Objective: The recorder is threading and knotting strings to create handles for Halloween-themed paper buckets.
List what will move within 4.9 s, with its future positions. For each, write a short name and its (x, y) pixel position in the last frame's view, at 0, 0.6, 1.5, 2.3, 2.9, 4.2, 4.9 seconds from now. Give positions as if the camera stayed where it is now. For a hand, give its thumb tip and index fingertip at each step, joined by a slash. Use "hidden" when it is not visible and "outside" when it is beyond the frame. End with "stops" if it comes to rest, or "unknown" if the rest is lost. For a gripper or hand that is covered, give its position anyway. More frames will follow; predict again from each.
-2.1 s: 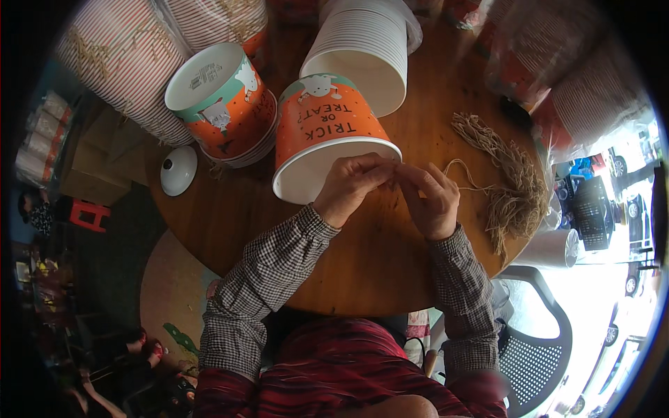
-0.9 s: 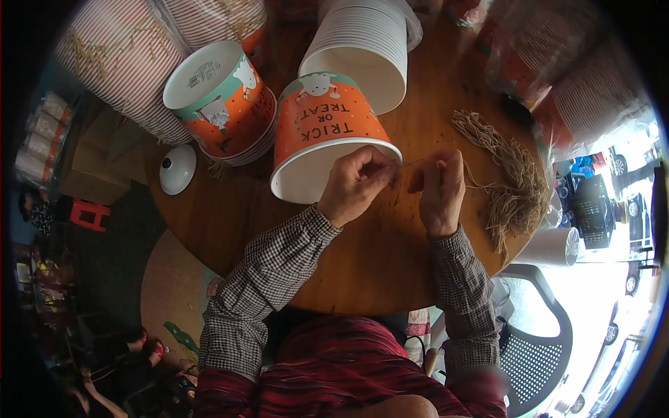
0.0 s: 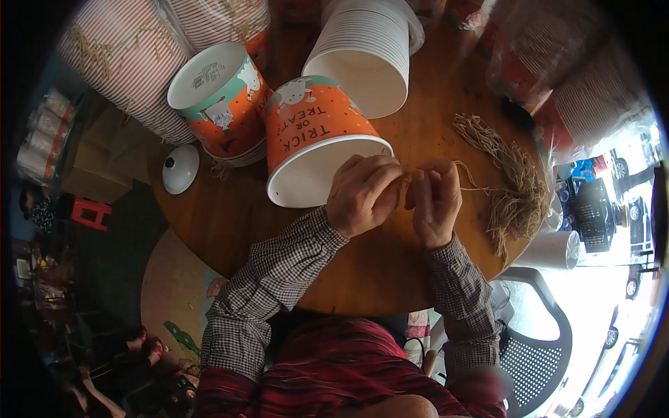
orange Halloween paper bucket: (322, 140) (319, 141) (327, 122) (403, 135) (389, 126) (400, 124) (426, 149)
piece of jute twine: (409, 171) (408, 173) (401, 179) (434, 196) (388, 179) (425, 187) (434, 207)
left hand: (396, 181)/(405, 169) (398, 190)/(403, 183) (383, 189)/(384, 184) (391, 200)/(402, 198) (342, 168)/(352, 161) (385, 197)/(384, 194) (385, 200)/(387, 198)
right hand: (418, 173)/(421, 169) (416, 181)/(419, 171) (412, 187)/(408, 177) (485, 160)/(474, 162) (436, 174)/(424, 180) (477, 160)/(471, 156) (499, 152)/(501, 140)

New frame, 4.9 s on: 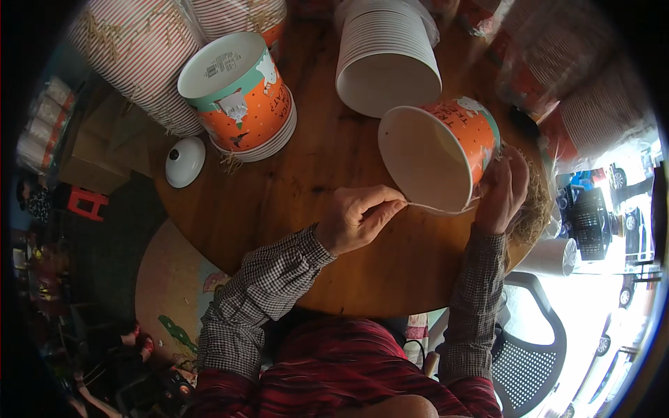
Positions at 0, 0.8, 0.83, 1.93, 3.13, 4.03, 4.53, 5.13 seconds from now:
orange Halloween paper bucket: (439, 154) (359, 136) (347, 136) (329, 140) (338, 138) stops
piece of jute twine: (444, 211) (386, 211) (386, 212) (385, 177) (377, 183) (373, 189) stops
left hand: (399, 203)/(401, 201) (386, 204)/(387, 197) (386, 205)/(388, 198) (372, 174)/(370, 172) (370, 176)/(371, 177) (372, 174)/(370, 189) (372, 174)/(370, 190) (367, 178)/(368, 178)
right hand: (508, 160)/(509, 148) (405, 189)/(395, 186) (405, 186)/(398, 182) (386, 182)/(387, 174) (385, 183)/(384, 177) stops

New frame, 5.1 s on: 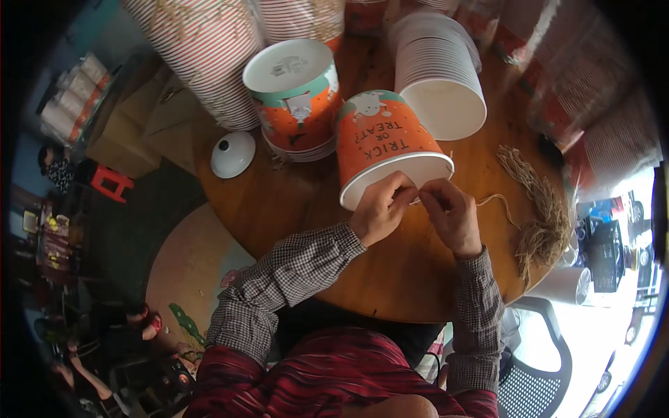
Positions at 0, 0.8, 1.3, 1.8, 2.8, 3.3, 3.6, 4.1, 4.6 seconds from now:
orange Halloween paper bucket: (389, 147) (394, 152) (407, 160) (453, 289) (375, 408) (368, 399) (367, 400) (364, 397) (366, 392)
piece of jute twine: (416, 200) (415, 210) (453, 196) (481, 301) (396, 393) (394, 386) (394, 387) (400, 383) (406, 379)
left hand: (413, 190)/(413, 190) (407, 215)/(408, 209) (351, 199)/(364, 190) (430, 300)/(454, 284) (392, 401)/(398, 394) (393, 389)/(396, 383) (394, 391)/(397, 385) (388, 380)/(401, 370) (391, 381)/(395, 374)
right hand: (427, 195)/(428, 192) (424, 203)/(424, 208) (464, 189)/(460, 192) (491, 302)/(498, 303) (401, 399)/(405, 397) (399, 390)/(405, 389) (397, 392)/(403, 390) (387, 394)/(395, 391) (426, 379)/(431, 374)

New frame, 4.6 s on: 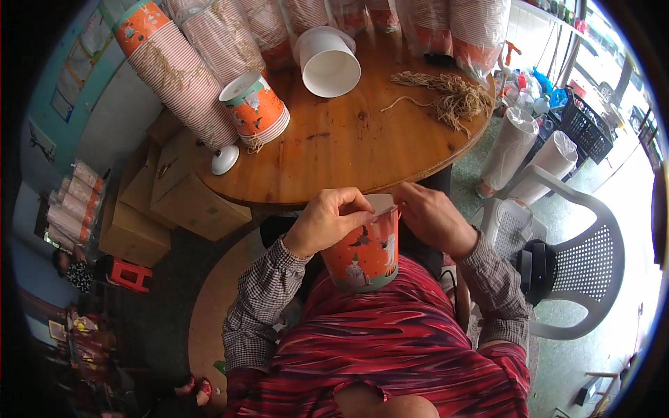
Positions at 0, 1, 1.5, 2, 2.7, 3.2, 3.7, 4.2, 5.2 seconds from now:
piece of jute twine: (385, 211) (376, 203) (374, 197) (362, 194) (366, 201) (369, 206) (368, 200) (377, 201) (373, 205)
left hand: (369, 215)/(370, 208) (350, 185)/(346, 187) (364, 199)/(366, 204) (371, 200)/(372, 207) (365, 198)/(368, 206) (367, 199)/(371, 201) (363, 197)/(362, 205) (367, 204)/(364, 208) (373, 198)/(379, 203)
right hand: (404, 207)/(403, 197) (366, 201)/(360, 188) (372, 184)/(372, 175) (360, 176)/(353, 171) (378, 192)/(372, 183) (376, 192)/(378, 193) (389, 183)/(398, 181) (396, 179)/(395, 186) (378, 189)/(379, 191)

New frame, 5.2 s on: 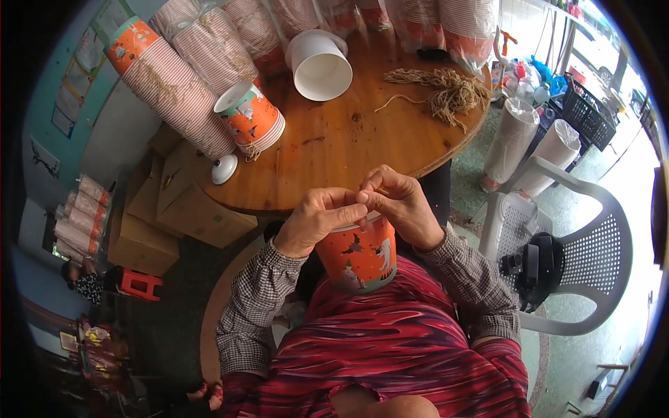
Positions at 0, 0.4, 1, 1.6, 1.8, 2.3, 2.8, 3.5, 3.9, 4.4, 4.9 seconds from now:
left hand: (363, 202)/(370, 207) (354, 200)/(361, 204) (354, 203)/(357, 201) (352, 202)/(360, 207) (353, 199)/(361, 204) (352, 198)/(356, 193) (348, 215)/(350, 210) (351, 203)/(353, 201) (358, 206)/(359, 206) (365, 205)/(359, 207) (366, 209)/(357, 215)
right hand: (367, 193)/(369, 195) (368, 201)/(367, 203) (370, 202)/(371, 203) (364, 210)/(368, 198) (363, 211)/(368, 200) (369, 208)/(370, 205) (374, 200)/(378, 200) (376, 189)/(375, 192) (375, 194)/(375, 194) (379, 200)/(378, 191) (375, 203)/(376, 196)

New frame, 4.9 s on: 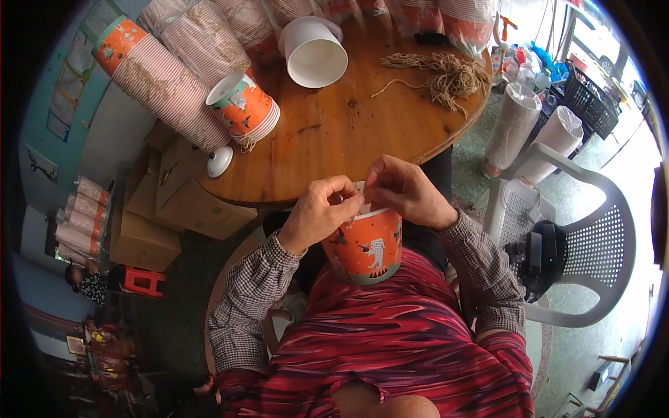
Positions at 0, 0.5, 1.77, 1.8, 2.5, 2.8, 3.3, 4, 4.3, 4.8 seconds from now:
orange Halloween paper bucket: (363, 236) (365, 231) (374, 232) (374, 232) (375, 233) (377, 233) (376, 224) stops
piece of jute twine: (363, 201) (375, 188) (374, 190) (376, 190) (385, 193) (382, 201) (381, 211) stops
left hand: (363, 199)/(354, 206) (349, 209)/(342, 214) (370, 213)/(368, 212) (370, 214)/(369, 212) (370, 214)/(365, 208) (375, 214)/(372, 206) (371, 215)/(373, 208) (373, 224)/(376, 216) (371, 224)/(373, 217) (380, 226)/(375, 219)
right hand: (372, 192)/(373, 186) (409, 163)/(410, 159) (385, 155)/(375, 139) (390, 153)/(380, 137) (404, 150)/(396, 147) (398, 178)/(388, 176) (381, 271)/(383, 261) (387, 259)/(376, 254) (391, 264)/(376, 261) (397, 259)/(382, 255)

